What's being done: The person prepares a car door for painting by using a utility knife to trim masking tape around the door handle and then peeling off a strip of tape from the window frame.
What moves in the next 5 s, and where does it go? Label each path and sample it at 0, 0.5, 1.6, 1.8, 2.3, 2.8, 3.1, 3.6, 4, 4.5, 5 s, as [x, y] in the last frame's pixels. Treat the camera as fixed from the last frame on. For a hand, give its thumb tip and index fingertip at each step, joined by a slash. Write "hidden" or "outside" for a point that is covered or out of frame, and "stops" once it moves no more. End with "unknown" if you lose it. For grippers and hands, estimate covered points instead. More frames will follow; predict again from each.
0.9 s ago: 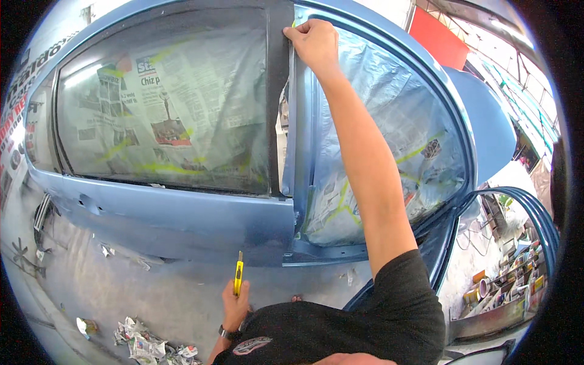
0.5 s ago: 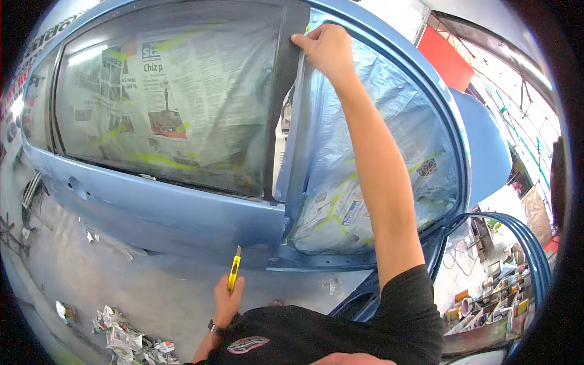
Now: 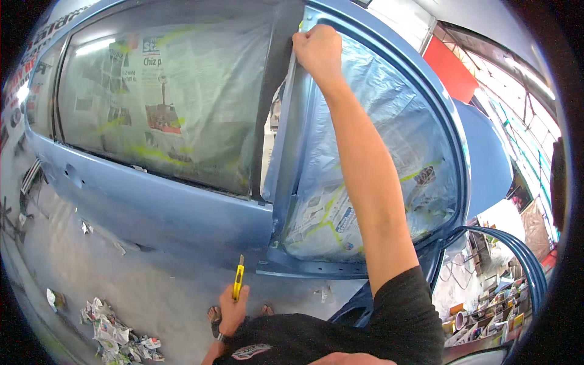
yellow utility knife: [238, 279] [233, 279] [227, 281] [222, 279] [219, 282] [217, 282] [215, 280] [210, 282] [225, 271] [239, 275] [243, 279]
masking tape strip with newspaper: [277, 109] [278, 107] [278, 107] [279, 108] [280, 108] [279, 107] [280, 107] [276, 108] [289, 132] [300, 189] [303, 206]
left hand: [246, 287]/[238, 298] [242, 287]/[235, 297] [235, 288]/[230, 298] [230, 287]/[225, 297] [226, 290]/[221, 300] [225, 289]/[220, 299] [222, 289]/[217, 299] [219, 290]/[215, 301] [231, 278]/[225, 289] [246, 282]/[242, 288] [250, 286]/[244, 295]
right hand: [299, 35]/[306, 42] [298, 28]/[306, 32] [295, 32]/[303, 36] [295, 32]/[305, 37] [302, 28]/[308, 37] [306, 27]/[311, 33] [311, 32]/[311, 39] [336, 71]/[331, 75] [367, 141]/[365, 143] [374, 205]/[371, 205] [375, 221]/[373, 220]

